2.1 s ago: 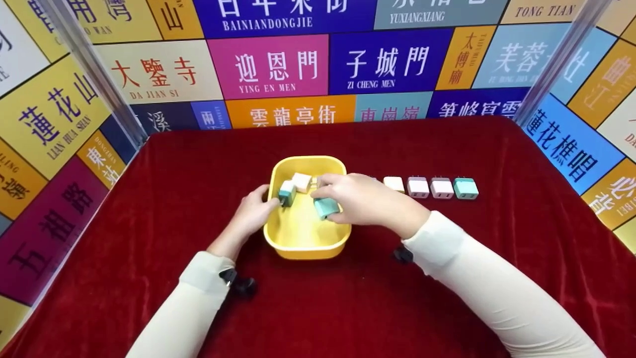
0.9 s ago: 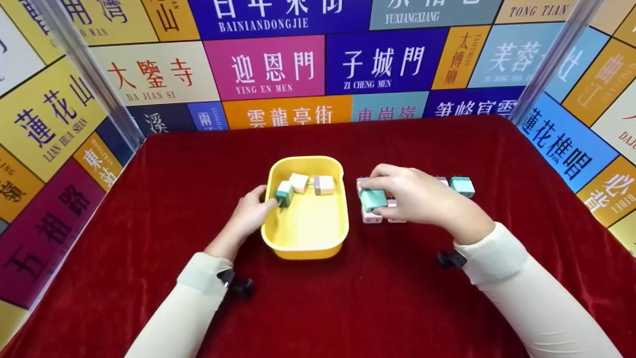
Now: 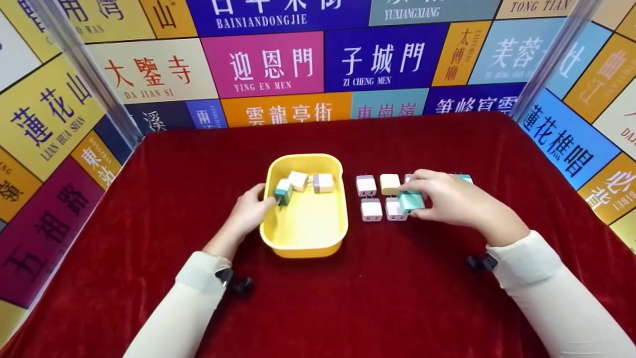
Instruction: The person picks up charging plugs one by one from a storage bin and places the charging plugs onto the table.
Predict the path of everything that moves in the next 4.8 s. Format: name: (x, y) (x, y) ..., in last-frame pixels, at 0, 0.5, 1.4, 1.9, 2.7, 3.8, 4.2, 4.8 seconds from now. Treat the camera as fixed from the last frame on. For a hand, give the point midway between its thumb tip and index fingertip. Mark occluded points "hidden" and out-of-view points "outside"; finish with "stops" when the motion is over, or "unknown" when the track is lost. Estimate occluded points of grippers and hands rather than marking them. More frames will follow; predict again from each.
right hand: (410, 199) (419, 198) (423, 199) stops

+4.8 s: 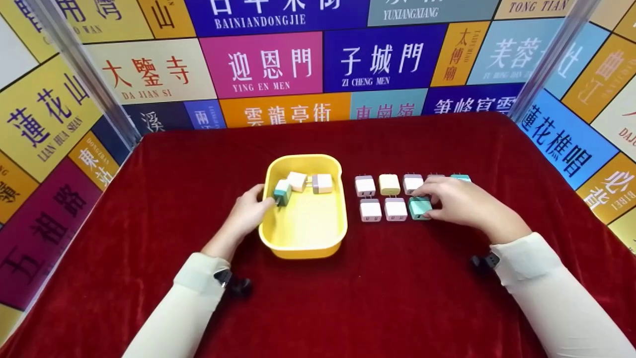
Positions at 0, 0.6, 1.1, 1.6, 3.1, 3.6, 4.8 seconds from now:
lilac charging plug: (322, 183) (322, 183) (322, 183) (322, 183) (322, 183) (322, 183) (312, 192)
right hand: (425, 202) (425, 196) (424, 192) (417, 197) (349, 186) (324, 189) (317, 188)

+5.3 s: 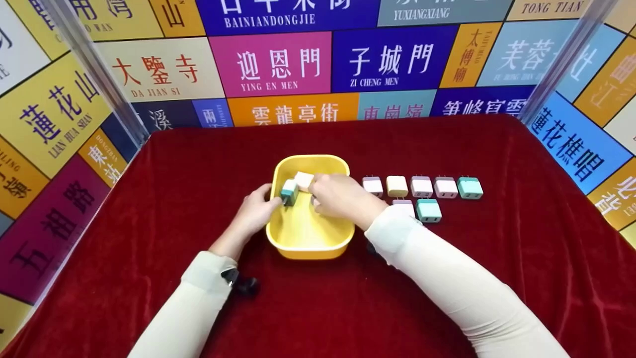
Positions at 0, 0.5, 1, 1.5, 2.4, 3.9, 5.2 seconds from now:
lilac charging plug: (316, 201) (315, 208) (316, 209) (321, 201) (355, 185) (426, 198) (458, 204)
right hand: (322, 195) (321, 203) (320, 205) (320, 198) (351, 183) (421, 193) (454, 200)

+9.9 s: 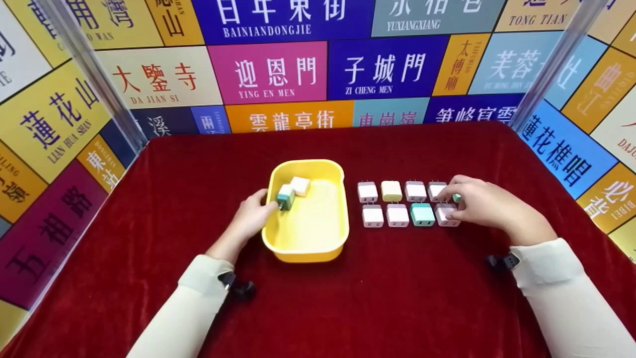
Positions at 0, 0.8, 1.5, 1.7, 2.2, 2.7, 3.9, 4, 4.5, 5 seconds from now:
right hand: (447, 204) (439, 201) (427, 206) (424, 206) (405, 203) (368, 190) (315, 190) (314, 190) (304, 182) (303, 186)

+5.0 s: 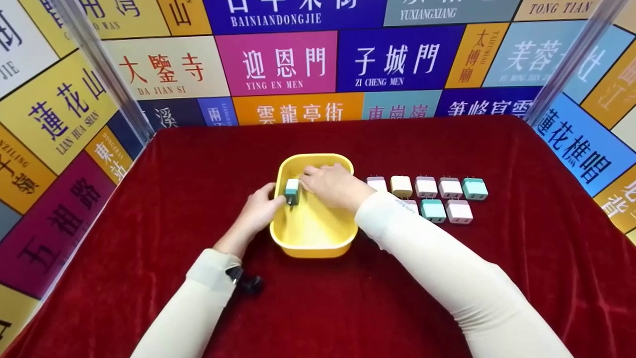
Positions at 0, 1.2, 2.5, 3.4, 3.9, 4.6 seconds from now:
pale pink charging plug: hidden (316, 201) (319, 209) (343, 190) (370, 186) (406, 193)
right hand: (312, 180) (324, 194) (323, 206) (343, 192) (368, 186) (404, 192)

